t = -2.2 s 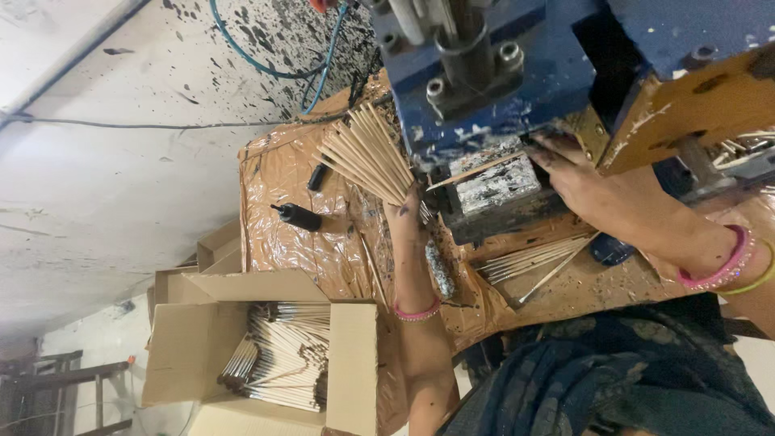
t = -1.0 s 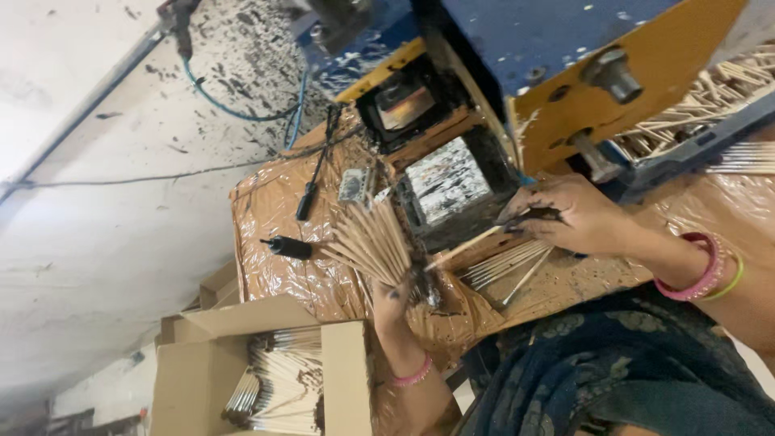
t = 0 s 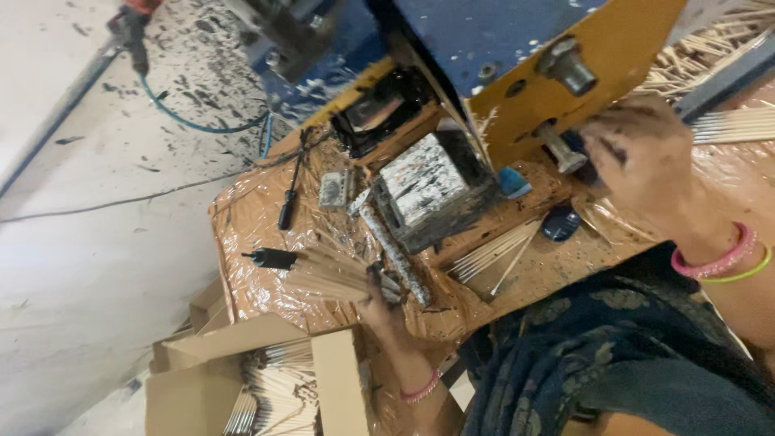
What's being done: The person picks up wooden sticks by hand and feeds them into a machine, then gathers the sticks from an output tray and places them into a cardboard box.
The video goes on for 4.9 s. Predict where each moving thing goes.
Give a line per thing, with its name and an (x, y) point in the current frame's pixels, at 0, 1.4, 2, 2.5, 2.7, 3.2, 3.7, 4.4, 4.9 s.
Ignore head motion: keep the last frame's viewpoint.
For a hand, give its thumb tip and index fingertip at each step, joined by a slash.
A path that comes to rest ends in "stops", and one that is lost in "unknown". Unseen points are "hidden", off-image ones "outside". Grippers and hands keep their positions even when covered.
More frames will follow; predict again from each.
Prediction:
bundle of wooden sticks: (339, 276) (365, 276) (419, 276) (329, 187) (340, 195) (359, 281) (327, 224) (363, 247) (452, 303)
wooden stick: hidden hidden (478, 251) (414, 186) (424, 189) hidden hidden hidden hidden
wooden stick: hidden hidden hidden hidden hidden hidden (416, 212) (430, 181) hidden
left hand: (380, 278)/(368, 268) (396, 276)/(393, 270) (436, 298)/(427, 283) (375, 206)/(367, 198) (380, 212)/(373, 202) (398, 282)/(391, 276) (373, 235)/(366, 228) (394, 249)/(392, 242) (455, 302)/(454, 289)
right hand: (588, 134)/(583, 126) (518, 183)/(508, 171) (508, 235)/(493, 225) (490, 179)/(462, 157) (471, 166)/(459, 157) (615, 141)/(614, 111) (481, 195)/(460, 190) (510, 176)/(503, 168) (517, 249)/(498, 224)

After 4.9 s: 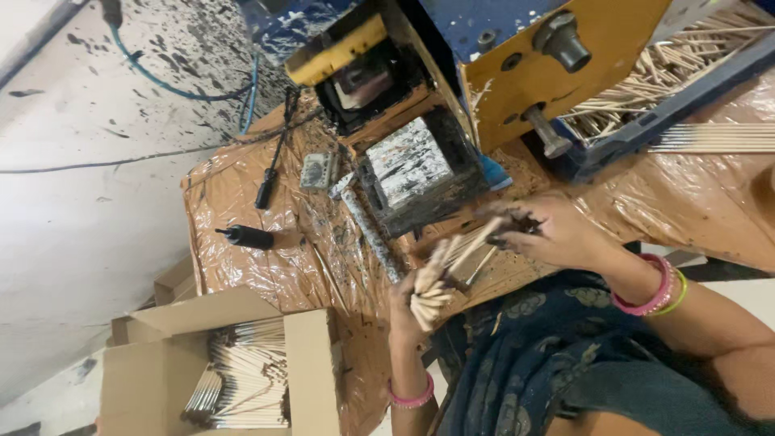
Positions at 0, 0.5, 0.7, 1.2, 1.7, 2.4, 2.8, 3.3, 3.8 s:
bundle of wooden sticks: (431, 291) (318, 153) (319, 160) (319, 259) (360, 223) (314, 174) (321, 268) (313, 202) (326, 160)
wooden stick: (476, 243) (408, 163) (406, 169) hidden hidden hidden hidden hidden hidden
wooden stick: hidden hidden hidden hidden (445, 218) (407, 162) (612, 103) hidden hidden
wooden stick: hidden hidden hidden hidden hidden hidden hidden (410, 201) (407, 162)
left hand: (434, 290)/(434, 277) (364, 177)/(360, 173) (362, 184)/(360, 178) (354, 256)/(358, 253) (381, 247)/(381, 227) (360, 190)/(358, 188) (366, 259)/(371, 257) (359, 216)/(350, 206) (369, 179)/(365, 171)
right hand: (502, 241)/(486, 215) (483, 153)/(448, 138) (475, 166)/(460, 148) (616, 116)/(616, 104) (495, 199)/(480, 187) (469, 149)/(460, 139) (633, 120)/(626, 99) (471, 184)/(457, 176) (463, 151)/(449, 137)

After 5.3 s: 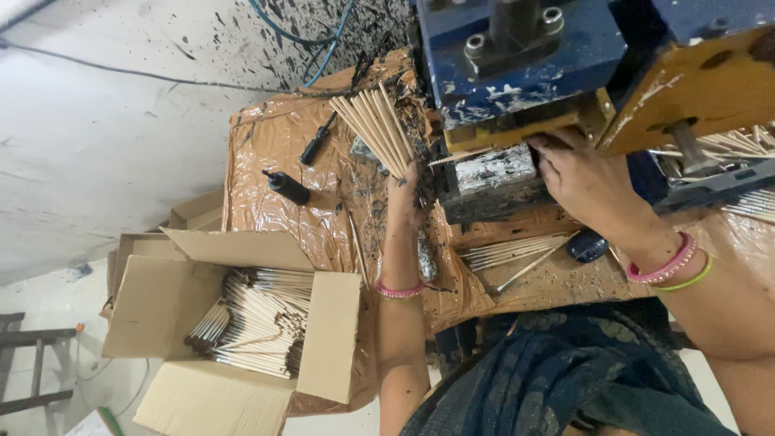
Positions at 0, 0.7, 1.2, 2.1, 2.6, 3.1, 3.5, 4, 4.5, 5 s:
bundle of wooden sticks: (379, 133) (478, 268) (372, 128) (390, 254) (366, 128) (377, 143) (383, 272) (401, 197) (376, 134) (346, 237)
wooden stick: hidden (541, 233) (470, 149) hidden hidden hidden hidden hidden hidden hidden
wooden stick: hidden hidden hidden (438, 225) (466, 150) (467, 159) hidden hidden hidden hidden
wooden stick: hidden hidden hidden hidden hidden hidden hidden (490, 200) (471, 153) (678, 141)
left hand: (419, 160)/(419, 160) (473, 266)/(470, 261) (414, 157)/(412, 152) (426, 256)/(422, 246) (400, 166)/(402, 163) (407, 170)/(409, 164) (408, 276)/(403, 265) (418, 221)/(420, 209) (419, 160)/(418, 164) (390, 247)/(393, 244)
right hand: (545, 158)/(533, 136) (564, 237)/(558, 210) (546, 152)/(516, 134) (645, 199)/(652, 177) (544, 160)/(512, 148) (521, 157)/(518, 140) (721, 152)/(719, 137) (545, 192)/(540, 176) (544, 161)/(528, 138) (698, 146)/(696, 137)

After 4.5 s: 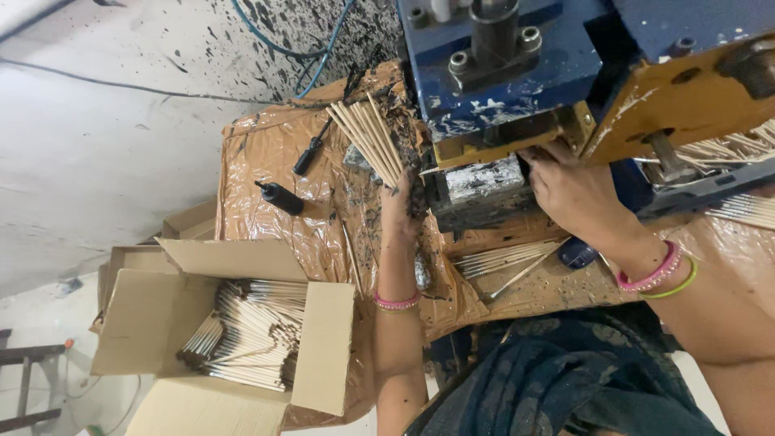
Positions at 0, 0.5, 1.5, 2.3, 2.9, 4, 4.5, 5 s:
bundle of wooden sticks: (372, 142) (343, 245) (374, 132) (469, 301) (363, 130) (442, 220) (367, 134) (370, 267)
wooden stick: (466, 162) (669, 150) hidden hidden hidden hidden hidden hidden
wooden stick: hidden hidden hidden (519, 249) (465, 149) hidden hidden hidden
wooden stick: hidden hidden hidden hidden hidden (517, 212) (462, 153) hidden
left hand: (414, 168)/(414, 172) (386, 254)/(390, 251) (412, 164)/(415, 166) (453, 277)/(450, 273) (406, 164)/(408, 164) (441, 241)/(448, 240) (405, 163)/(406, 169) (397, 262)/(398, 260)
right hand: (538, 171)/(522, 148) (688, 156)/(686, 147) (538, 162)/(529, 141) (557, 249)/(558, 228) (532, 159)/(509, 134) (572, 208)/(565, 192) (531, 165)/(518, 145) (680, 166)/(668, 148)

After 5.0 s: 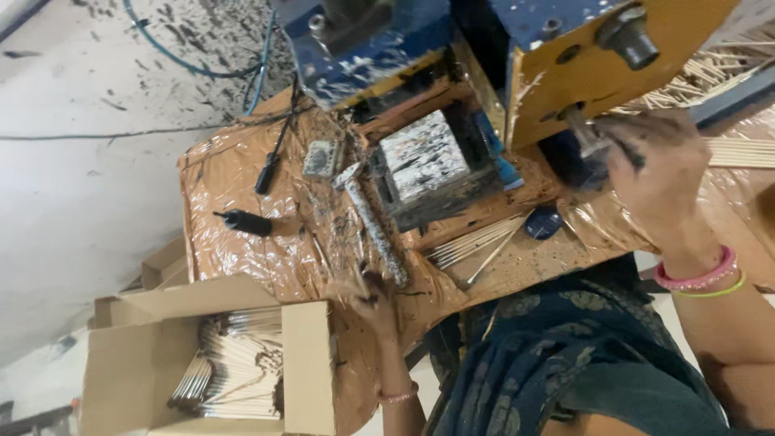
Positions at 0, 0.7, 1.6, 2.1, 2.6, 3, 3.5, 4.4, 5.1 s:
bundle of wooden sticks: (348, 288) (296, 181) (335, 268) (419, 256) (383, 322) (381, 312) (391, 308) (305, 226) (311, 184)
wooden stick: hidden (396, 174) (602, 105) hidden hidden hidden hidden hidden hidden
wooden stick: hidden hidden hidden hidden hidden hidden hidden (401, 199) (398, 151)
left hand: (373, 277)/(374, 274) (349, 194)/(349, 193) (364, 253)/(377, 256) (424, 264)/(426, 261) (378, 307)/(368, 307) (394, 303)/(387, 289) (402, 307)/(396, 301) (346, 228)/(345, 227) (351, 194)/(343, 181)
right hand: (601, 141)/(587, 126) (473, 161)/(445, 157) (624, 107)/(623, 95) (495, 222)/(481, 213) (479, 302)/(464, 284) (364, 328)/(350, 299) (408, 293)/(390, 279) (473, 187)/(447, 176) (461, 154)/(444, 127)

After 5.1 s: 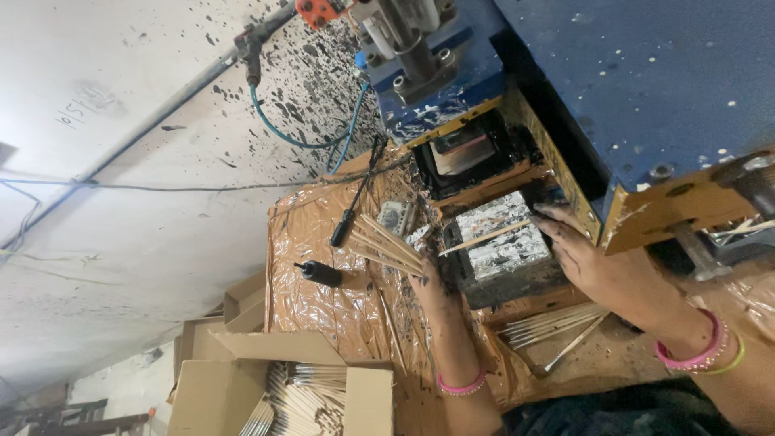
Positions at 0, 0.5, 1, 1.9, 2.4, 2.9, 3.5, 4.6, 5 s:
bundle of wooden sticks: (390, 248) (384, 246) (378, 308) (386, 240) (391, 246) (456, 332) (374, 239) (444, 319) (376, 243)
wooden stick: (487, 236) (491, 236) (549, 231) hidden hidden hidden hidden hidden hidden
wooden stick: hidden hidden hidden hidden hidden (502, 309) (484, 246) hidden hidden
wooden stick: hidden hidden hidden hidden hidden hidden hidden (513, 311) (480, 245)
left hand: (427, 261)/(420, 247) (423, 254)/(423, 249) (413, 316)/(407, 309) (429, 254)/(428, 248) (430, 251)/(433, 249) (475, 344)/(472, 328) (419, 264)/(424, 265) (447, 339)/(453, 336) (419, 260)/(418, 260)
right hand: (554, 245)/(538, 219) (553, 243)/(538, 219) (654, 246)/(655, 245) (564, 245)/(529, 224) (555, 244)/(548, 233) (561, 322)/(539, 268) (558, 235)/(543, 222) (551, 310)/(538, 290) (575, 250)/(533, 227)

